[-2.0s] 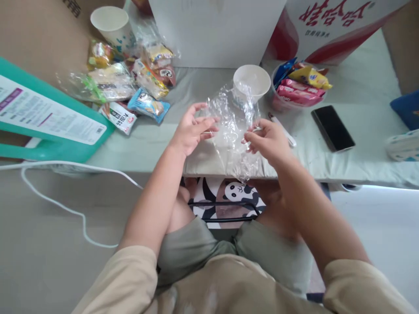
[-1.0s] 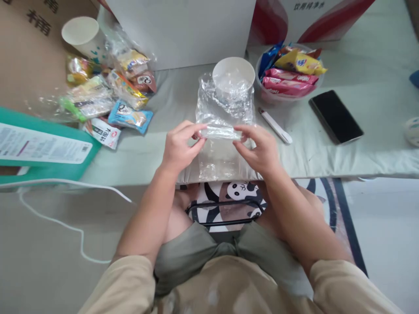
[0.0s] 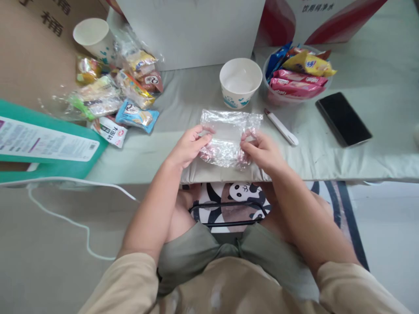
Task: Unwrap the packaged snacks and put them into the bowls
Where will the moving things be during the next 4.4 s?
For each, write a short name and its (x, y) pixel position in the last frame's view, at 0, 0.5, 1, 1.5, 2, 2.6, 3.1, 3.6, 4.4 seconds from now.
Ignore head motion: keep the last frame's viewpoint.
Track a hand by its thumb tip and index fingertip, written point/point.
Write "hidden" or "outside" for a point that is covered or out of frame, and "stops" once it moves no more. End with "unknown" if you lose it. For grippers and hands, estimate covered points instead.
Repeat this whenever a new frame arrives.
clear plastic wrap: (228, 140) (230, 142) (239, 138) (214, 87) hidden hidden (232, 73) stops
clear bowl of snack packets: (297, 76) (297, 76) (297, 76) (297, 76) (297, 76) (325, 62) (413, 29) outside hidden
left hand: (214, 137)/(214, 133) (210, 141)/(212, 132) (245, 142)/(241, 131) (213, 94)/(210, 98) unknown
right hand: (238, 144)/(241, 140) (242, 139)/(245, 134) (244, 135)/(247, 139) (261, 124)/(260, 123) (318, 107)/(318, 106) (321, 75)/(320, 79) (414, 46)/(404, 42) (387, 16)/(385, 14) (137, 98)/(138, 101)

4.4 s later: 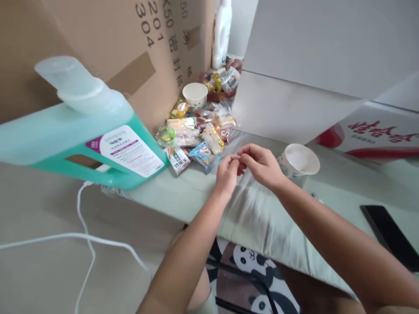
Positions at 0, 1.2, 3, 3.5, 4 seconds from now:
pink ribbed plastic bowl: (223, 84) (211, 86) (198, 87) hidden hidden
bundle of yellow snack bars: hidden hidden hidden (208, 108) (235, 122)
left hand: (242, 158)/(240, 163) (228, 155)/(232, 162) (184, 142)/(206, 141) (187, 134)/(207, 134) (227, 140)/(232, 141)
right hand: (241, 156)/(237, 157) (207, 101)/(210, 97) (232, 70)/(223, 74) unknown

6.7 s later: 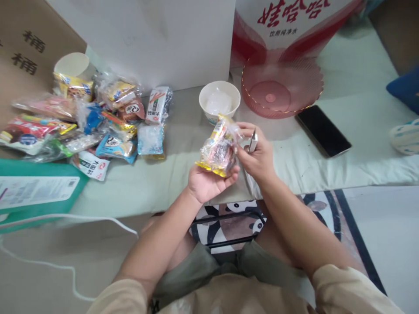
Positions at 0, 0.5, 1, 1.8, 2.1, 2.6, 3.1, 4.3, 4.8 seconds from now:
white utility knife: (252, 142) (245, 161) (238, 161) (225, 162) (249, 142) (286, 141) stops
bundle of yellow snack bars: (218, 150) (230, 159) (213, 145) (188, 135) (206, 147) (231, 167) (222, 161) (220, 164) (219, 163)
clear plastic wrap: (221, 144) (231, 157) (213, 144) (188, 135) (207, 146) (230, 168) (237, 162) (217, 174) (218, 178)
left hand: (214, 165)/(228, 154) (221, 154)/(229, 155) (220, 151)/(209, 139) (195, 142)/(181, 132) (209, 146)/(200, 144) (224, 170)/(222, 160) (184, 159)/(184, 143) (195, 172)/(192, 168) (192, 174)/(185, 177)
right hand: (233, 146)/(235, 137) (239, 162)/(231, 164) unknown

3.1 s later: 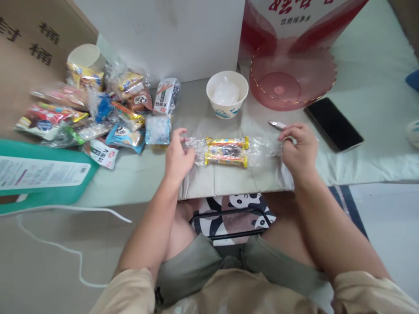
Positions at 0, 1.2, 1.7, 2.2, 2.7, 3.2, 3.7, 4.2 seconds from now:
bundle of yellow snack bars: (227, 152) (225, 155) (223, 154) (221, 149) (225, 146) (231, 151) (257, 142) (295, 43)
clear plastic wrap: (242, 153) (221, 164) (222, 168) (216, 160) (221, 161) (228, 164) (226, 157) (241, 162)
left hand: (189, 149)/(189, 133) (199, 161)/(197, 157) (197, 163)/(190, 165) (201, 159)/(199, 137) (205, 154)/(206, 131) (208, 124)/(203, 130) (205, 124)/(202, 129) (215, 132)/(206, 133)
right hand: (284, 140)/(277, 140) (243, 167)/(236, 151) (244, 146)/(243, 148) (224, 163)/(217, 146) (218, 164)/(221, 134) (231, 160)/(231, 151) (237, 151)/(245, 141) (287, 74)/(298, 55)

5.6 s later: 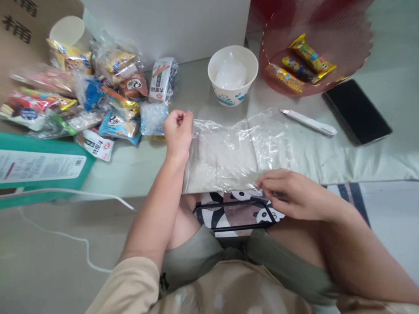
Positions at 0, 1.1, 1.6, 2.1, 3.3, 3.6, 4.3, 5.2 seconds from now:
clear plastic wrap: (237, 154) (223, 140) (234, 129) (234, 140) (215, 168) (217, 144) (229, 153) (224, 151)
left hand: (194, 109)/(189, 120) (200, 152)/(198, 148) (188, 128)/(183, 128) (195, 136)/(193, 127) (196, 155)/(178, 120) (212, 138)/(213, 136) (205, 132)/(209, 150) (219, 148)/(221, 145)

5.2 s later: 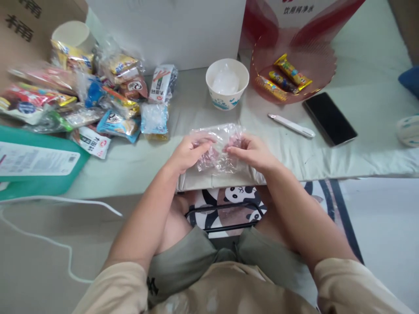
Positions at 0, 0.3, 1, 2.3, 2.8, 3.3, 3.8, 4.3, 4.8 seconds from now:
clear plastic wrap: (219, 148) (219, 149) (229, 145) hidden (228, 71) stops
light blue plastic-wrapped snack: (155, 120) (155, 120) (155, 120) (155, 120) (154, 118) (214, 142) (218, 134) (220, 134) (200, 126)
left hand: (215, 146)/(216, 144) (202, 136)/(203, 139) (233, 145)/(229, 138) unknown
right hand: (223, 146)/(227, 142) (238, 141)/(237, 137) (230, 141)/(234, 142) (241, 121)/(238, 125) (230, 135)/(229, 137) (225, 134)/(223, 132) unknown

